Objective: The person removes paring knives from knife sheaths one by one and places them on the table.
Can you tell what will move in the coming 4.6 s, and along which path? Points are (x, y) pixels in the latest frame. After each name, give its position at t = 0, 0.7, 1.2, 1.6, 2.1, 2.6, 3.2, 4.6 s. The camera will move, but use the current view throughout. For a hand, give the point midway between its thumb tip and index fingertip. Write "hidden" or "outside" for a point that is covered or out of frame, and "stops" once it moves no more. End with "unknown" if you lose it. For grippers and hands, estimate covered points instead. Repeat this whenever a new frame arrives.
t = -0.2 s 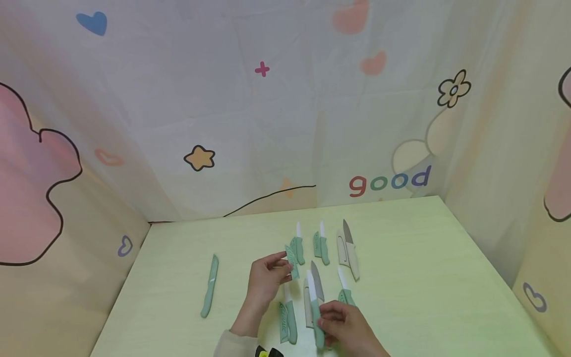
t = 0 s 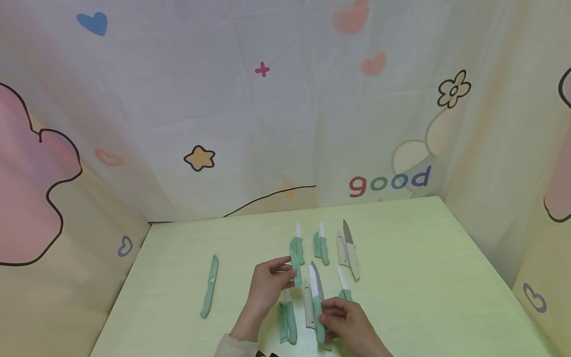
green-handled paring knife with white blade: (317, 303) (317, 293) (317, 284) (315, 281) (298, 272) (281, 262) (275, 256) (272, 254)
green knife sheath: (296, 269) (306, 285) (309, 291) (306, 291) (291, 283) (273, 271) (268, 265) (267, 262)
left hand: (296, 259) (305, 273) (308, 279) (306, 279) (292, 271) (275, 261) (270, 259) (270, 258)
right hand: (318, 303) (318, 291) (318, 284) (315, 279) (300, 272) (284, 263) (280, 255) (278, 252)

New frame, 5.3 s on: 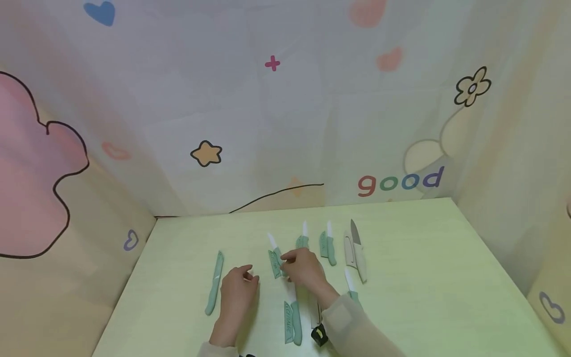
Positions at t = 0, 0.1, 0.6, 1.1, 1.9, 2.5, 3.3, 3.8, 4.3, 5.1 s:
green-handled paring knife with white blade: (216, 285) (216, 285) (216, 285) (216, 285) (214, 286) (219, 286) (253, 289) (286, 295) (313, 305) (321, 314)
green knife sheath: (219, 265) (219, 265) (219, 265) (219, 265) (215, 266) (215, 265) (248, 265) (281, 268) (310, 278) (320, 284)
left hand: (258, 266) (253, 269) (234, 279) (213, 283) (216, 283) (221, 282) (256, 284) (290, 292) (314, 296) (320, 274)
right hand: (282, 257) (278, 261) (252, 277) (233, 284) (225, 291) (231, 288) (257, 287) (289, 293) (314, 301) (320, 309)

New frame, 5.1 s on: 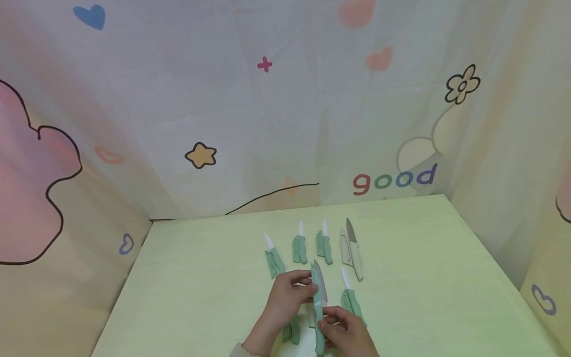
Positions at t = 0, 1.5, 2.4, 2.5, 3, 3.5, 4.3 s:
green-handled paring knife with white blade: (319, 312) (316, 324) (329, 311) (330, 309) (331, 304) (329, 305) (284, 301)
green knife sheath: (317, 283) (307, 276) (312, 302) (314, 306) (322, 317) (321, 318) (277, 313)
left hand: (316, 273) (307, 263) (313, 288) (315, 291) (322, 301) (321, 301) (280, 297)
right hand: (317, 308) (316, 322) (328, 305) (329, 303) (331, 299) (328, 300) (286, 296)

